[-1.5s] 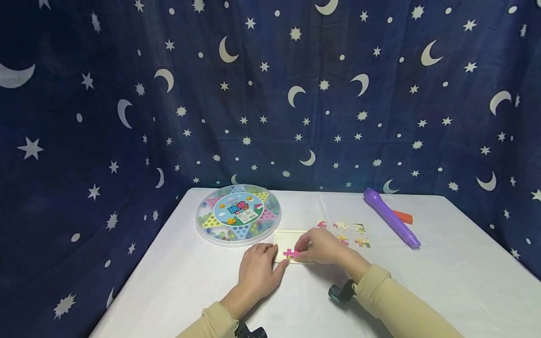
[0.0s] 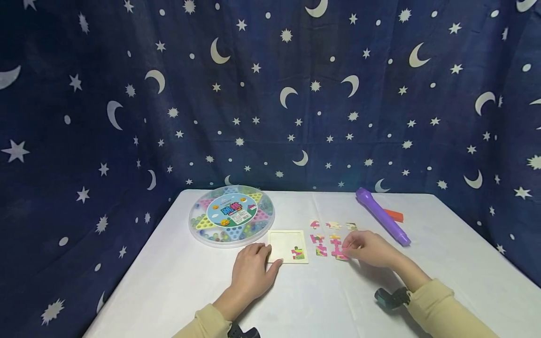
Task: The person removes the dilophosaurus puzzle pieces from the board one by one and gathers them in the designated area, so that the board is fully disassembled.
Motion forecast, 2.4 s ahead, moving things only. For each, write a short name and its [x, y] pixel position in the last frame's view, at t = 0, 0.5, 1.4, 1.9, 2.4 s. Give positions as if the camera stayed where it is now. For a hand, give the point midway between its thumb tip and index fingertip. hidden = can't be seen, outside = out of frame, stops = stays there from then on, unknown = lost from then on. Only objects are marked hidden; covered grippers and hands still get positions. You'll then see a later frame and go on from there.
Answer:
green and pink puzzle piece: [298, 253] [298, 253] [297, 253] [299, 252] [323, 250]
right hand: [347, 253] [346, 255] [298, 255] [301, 252] [323, 242]

